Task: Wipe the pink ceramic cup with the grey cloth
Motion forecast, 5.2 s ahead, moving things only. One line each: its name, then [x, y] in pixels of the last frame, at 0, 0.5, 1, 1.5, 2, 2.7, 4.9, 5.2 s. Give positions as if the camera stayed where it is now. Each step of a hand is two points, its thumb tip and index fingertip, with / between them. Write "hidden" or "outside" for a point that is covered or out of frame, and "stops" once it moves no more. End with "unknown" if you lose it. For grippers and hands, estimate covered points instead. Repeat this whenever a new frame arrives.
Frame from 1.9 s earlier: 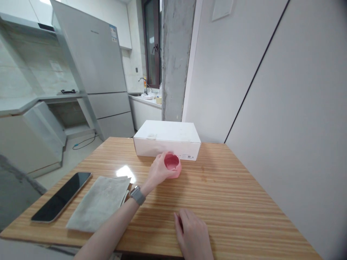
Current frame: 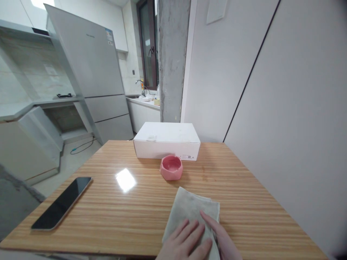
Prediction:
pink ceramic cup: [171, 168] [173, 168] [175, 168] [169, 167] [174, 164] [172, 169] [168, 175] [174, 168]
grey cloth: [192, 219] [212, 197] [184, 160] [175, 165] [180, 163] [180, 166] [177, 169] [184, 164]
left hand: [202, 258]/[209, 244] [177, 177]/[170, 152] [177, 178]/[172, 152] [173, 172]/[176, 155] [175, 177]/[180, 159] [166, 162]/[168, 155] [168, 161]/[173, 164] [172, 166]/[176, 162]
right hand: [201, 211]/[191, 215] [218, 188]/[216, 186] [183, 167]/[182, 167] [178, 178]/[174, 162] [178, 179]/[172, 164] [177, 185]/[171, 172] [173, 184]/[170, 180] [182, 174]/[177, 173]

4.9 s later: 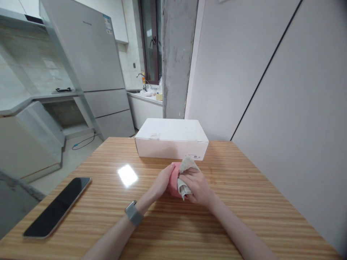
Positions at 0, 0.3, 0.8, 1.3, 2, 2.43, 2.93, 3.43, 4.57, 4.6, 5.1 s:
pink ceramic cup: [175, 179] [181, 172] [177, 180] [180, 175] [184, 174] [173, 183] [182, 177] [175, 185] [170, 174] [170, 174] [175, 183]
grey cloth: [187, 176] [195, 170] [188, 179] [194, 176] [199, 174] [187, 186] [197, 176] [189, 185] [195, 163] [194, 162] [185, 174]
left hand: [174, 163]/[180, 166] [179, 170]/[182, 164] [175, 167]/[180, 170] [174, 167]/[185, 166] [180, 176]/[187, 169] [174, 168]/[178, 175] [180, 177]/[184, 168] [173, 169]/[179, 169] [160, 159]/[169, 161] [161, 159]/[169, 161] [168, 161]/[179, 172]
right hand: [181, 191]/[176, 185] [191, 180]/[184, 178] [184, 194]/[179, 189] [188, 191]/[180, 181] [196, 182]/[187, 181] [181, 202]/[174, 191] [194, 187]/[185, 176] [184, 200]/[177, 191] [201, 161]/[192, 157] [202, 159]/[191, 157] [185, 166]/[179, 166]

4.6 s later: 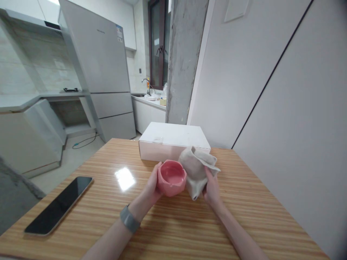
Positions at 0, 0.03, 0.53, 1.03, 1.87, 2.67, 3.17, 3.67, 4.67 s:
pink ceramic cup: [172, 178] [173, 178] [177, 188] [179, 180] [178, 182] [181, 189] [180, 191] [181, 190] [179, 179]
grey cloth: [197, 169] [196, 168] [187, 179] [192, 174] [189, 174] [188, 173] [187, 174] [186, 172] [189, 171]
left hand: [163, 163]/[172, 165] [164, 163]/[172, 165] [171, 165]/[181, 176] [175, 168]/[181, 168] [174, 169]/[177, 169] [175, 170]/[183, 178] [172, 167]/[183, 176] [174, 169]/[181, 175] [177, 171]/[179, 169]
right hand: [204, 167]/[194, 163] [204, 165]/[193, 162] [187, 171]/[182, 170] [192, 172]/[189, 166] [191, 175]/[187, 169] [191, 173]/[187, 169] [191, 173]/[185, 174] [190, 174]/[185, 170] [191, 172]/[187, 166]

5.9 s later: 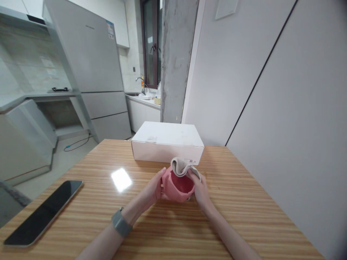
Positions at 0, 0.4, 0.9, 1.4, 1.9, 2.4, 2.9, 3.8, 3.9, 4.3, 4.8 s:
grey cloth: [184, 169] [180, 171] [186, 168] [180, 171] [186, 169] [180, 170] [187, 169] [189, 175] [189, 176] [185, 177] [185, 174]
left hand: [167, 169]/[177, 174] [168, 172]/[174, 180] [169, 171]/[177, 172] [171, 174]/[177, 179] [171, 173]/[176, 170] [165, 168]/[176, 173] [171, 173]/[177, 172] [170, 175]/[175, 170] [170, 176]/[177, 173] [167, 170]/[175, 174] [167, 169]/[177, 175]

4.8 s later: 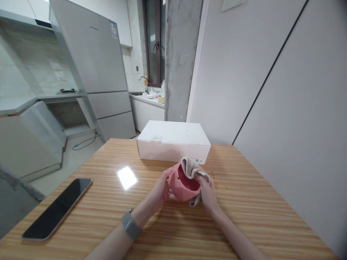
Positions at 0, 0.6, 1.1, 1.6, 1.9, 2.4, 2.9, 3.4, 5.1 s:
pink ceramic cup: [184, 183] [183, 185] [184, 183] [181, 179] [182, 180] [175, 193] [180, 188] [176, 176] [188, 176]
grey cloth: [192, 174] [191, 171] [194, 171] [192, 172] [195, 171] [191, 189] [189, 175] [190, 171] [204, 171]
left hand: [174, 169]/[183, 174] [173, 168]/[182, 174] [172, 166]/[183, 171] [174, 168]/[182, 172] [175, 168]/[184, 168] [173, 169]/[179, 178] [174, 168]/[180, 173] [174, 168]/[178, 166] [182, 176]/[178, 164]

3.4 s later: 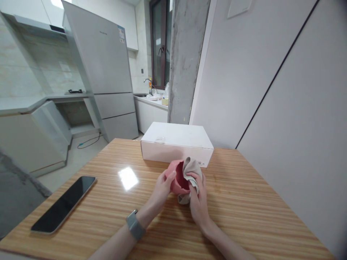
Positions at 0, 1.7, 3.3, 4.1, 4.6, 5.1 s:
pink ceramic cup: [178, 178] [190, 179] [184, 177] [183, 177] [184, 179] [182, 176]
grey cloth: [192, 174] [206, 174] [199, 174] [199, 177] [201, 173] [181, 184]
left hand: [176, 170]/[181, 168] [185, 178]/[180, 166] [191, 188]/[172, 163] [188, 184]/[172, 160] [189, 186]/[173, 163] unknown
right hand: [191, 181]/[187, 176] [206, 171]/[197, 167] [201, 177]/[196, 167] [201, 174]/[194, 167] [204, 169]/[194, 165] [181, 200]/[180, 178]

